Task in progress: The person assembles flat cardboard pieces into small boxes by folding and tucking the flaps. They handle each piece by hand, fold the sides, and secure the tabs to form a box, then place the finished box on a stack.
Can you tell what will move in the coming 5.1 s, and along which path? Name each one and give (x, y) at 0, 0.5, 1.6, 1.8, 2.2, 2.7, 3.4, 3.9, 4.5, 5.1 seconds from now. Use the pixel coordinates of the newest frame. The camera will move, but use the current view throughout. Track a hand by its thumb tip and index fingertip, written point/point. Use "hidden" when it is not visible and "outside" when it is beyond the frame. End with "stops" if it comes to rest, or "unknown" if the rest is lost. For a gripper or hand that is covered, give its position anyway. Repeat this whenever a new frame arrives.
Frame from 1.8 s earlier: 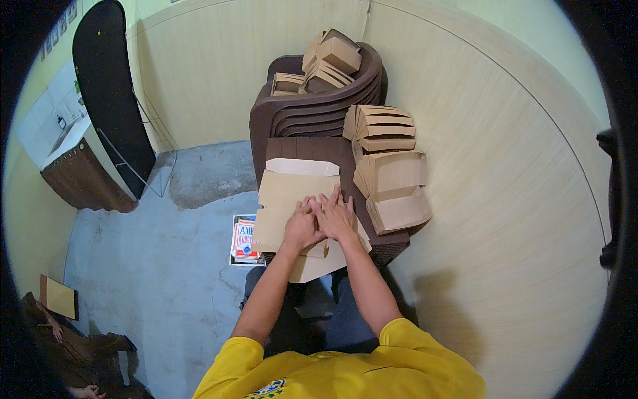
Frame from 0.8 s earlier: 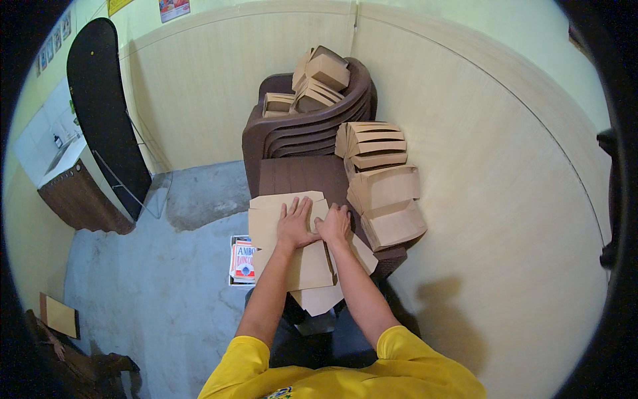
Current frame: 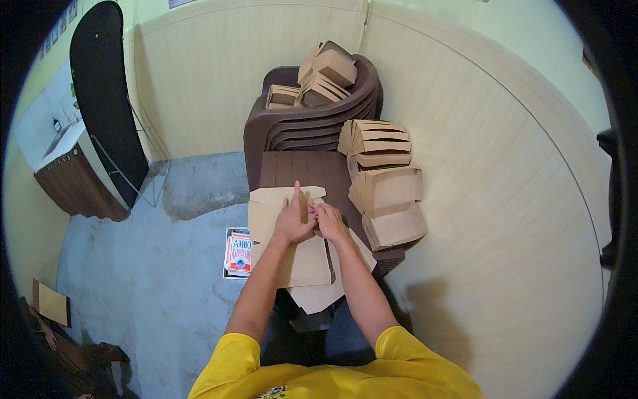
brown cardboard box with glossy lining: (289, 237) (287, 238) (293, 243) (293, 243) (293, 246) (259, 211) (269, 195) (283, 198) (288, 199) (289, 195)
flat brown cardboard blanks: (327, 269) (327, 269) (327, 269) (327, 269) (327, 269) (323, 253) (319, 232) (319, 231) (313, 232) (322, 236)
left hand: (316, 216)/(302, 187) (306, 213)/(305, 201) (312, 210)/(310, 194) (312, 210)/(307, 191) (317, 212)/(307, 195) (310, 222)/(312, 207) (298, 222)/(294, 214) (306, 224)/(298, 213) (308, 223)/(306, 213) (309, 223)/(306, 214)
right hand: (316, 203)/(309, 205) (312, 213)/(322, 213) (314, 195)/(322, 193) (312, 199)/(324, 192) (316, 184)/(325, 190) (330, 235)/(330, 223) (328, 223)/(334, 209) (325, 221)/(333, 215) (315, 240)/(324, 218) (323, 213)/(339, 199)

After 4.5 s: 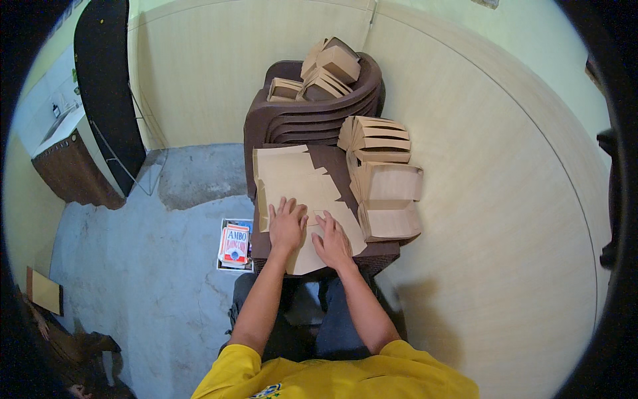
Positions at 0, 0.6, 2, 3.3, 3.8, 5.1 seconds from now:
brown cardboard box with glossy lining: (286, 192) (287, 188) (287, 190) (286, 210) (286, 209) (285, 214)
flat brown cardboard blanks: (313, 223) (322, 235) stops
left hand: (305, 217)/(303, 207) (306, 216)/(303, 208) (303, 214)/(301, 197) (303, 208)/(302, 194) (303, 212)/(302, 197) (303, 203)/(300, 184)
right hand: (311, 234)/(322, 212) (320, 207)/(337, 194) (294, 194)/(317, 177) (304, 200)/(313, 190) (305, 200)/(319, 189) (298, 205)/(305, 195)

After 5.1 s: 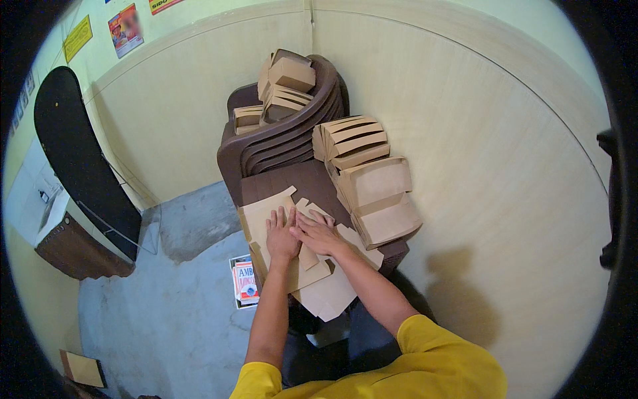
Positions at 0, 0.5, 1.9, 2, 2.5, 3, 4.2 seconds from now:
brown cardboard box with glossy lining: (282, 242) (283, 241) (286, 243) (288, 242) (290, 242) (294, 235) (295, 239)
left hand: (297, 226)/(289, 208) (301, 226)/(290, 209) (297, 207)/(282, 192) (298, 209)/(283, 194) (299, 206)/(281, 192) (292, 224)/(284, 217) (343, 269)/(334, 270)
right hand: (290, 231)/(296, 217) (277, 194)/(296, 173) (287, 202)/(292, 183) (287, 204)/(292, 185) (292, 199)/(299, 181) (325, 230)/(322, 218) (331, 236)/(331, 229)

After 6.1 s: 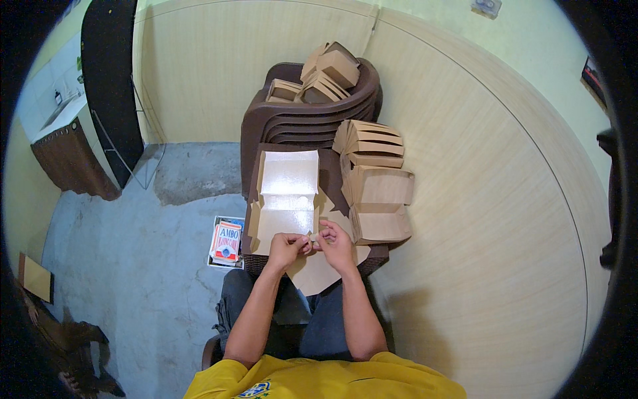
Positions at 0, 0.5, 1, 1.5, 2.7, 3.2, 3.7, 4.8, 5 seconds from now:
brown cardboard box with glossy lining: (287, 202) (286, 195) (286, 197) (284, 203) (288, 199) (269, 217) (265, 227) stops
left hand: (308, 238)/(310, 245) (305, 237)/(310, 233) (311, 241)/(312, 234) (312, 241)/(313, 239) (256, 235)/(264, 222) (314, 241)/(314, 230) (314, 222)/(312, 222) stops
right hand: (316, 237)/(319, 222) (317, 238)/(319, 226) (319, 239)/(321, 227) (317, 243)/(318, 230) (323, 223)/(327, 213) (316, 234)/(322, 224) (323, 229)/(328, 223) (319, 228)/(329, 225) (317, 228)/(328, 225)

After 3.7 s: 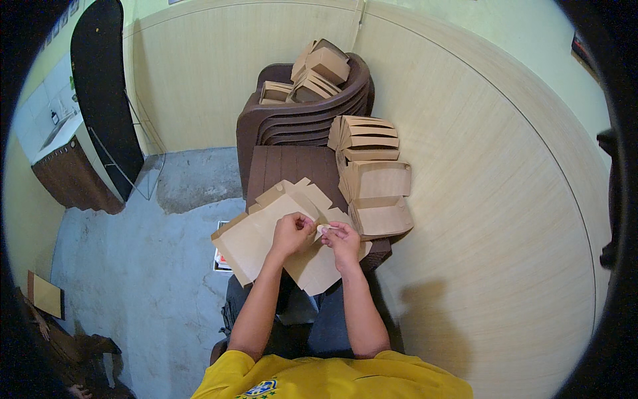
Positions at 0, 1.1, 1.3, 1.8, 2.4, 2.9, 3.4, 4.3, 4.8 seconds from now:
brown cardboard box with glossy lining: (265, 231) (268, 229) (269, 230) (271, 231) (279, 228) (277, 224) (282, 224) (280, 228) (279, 228)
left hand: (313, 223)/(311, 224) (313, 228)/(314, 226) (313, 228)/(314, 225) (315, 225)/(317, 222) (317, 224)/(316, 214) (315, 228)/(316, 218) (307, 236)/(307, 220) (310, 227)/(312, 223) (312, 227)/(312, 221)
right hand: (323, 230)/(328, 223) (319, 229)/(329, 225) (316, 230)/(328, 225) (313, 222)/(322, 216) (311, 240)/(319, 213) (314, 237)/(317, 225) (323, 222)/(323, 220) (318, 228)/(323, 215) (312, 230)/(320, 216)

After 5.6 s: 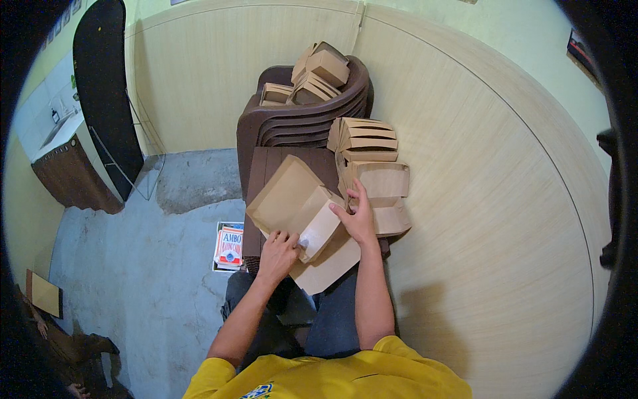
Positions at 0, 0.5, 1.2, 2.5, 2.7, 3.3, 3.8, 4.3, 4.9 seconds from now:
brown cardboard box with glossy lining: (296, 209) (274, 210) (281, 225) (282, 228) (283, 237) (283, 226) (289, 218) stops
left hand: (295, 250)/(297, 247) (304, 199)/(301, 199) (311, 224)/(314, 224) (312, 225)/(314, 224) (312, 228)/(310, 222) (317, 228)/(317, 224) (319, 237)/(320, 234) (326, 217)/(320, 218) (321, 213)/(318, 212)
right hand: (335, 205)/(351, 183) (329, 229)/(319, 204) (320, 223)/(319, 226) (322, 225)/(320, 229) (323, 224)/(323, 226) (318, 228)/(321, 228) (323, 221)/(331, 213) (331, 219)/(329, 207) (331, 222)/(335, 209)

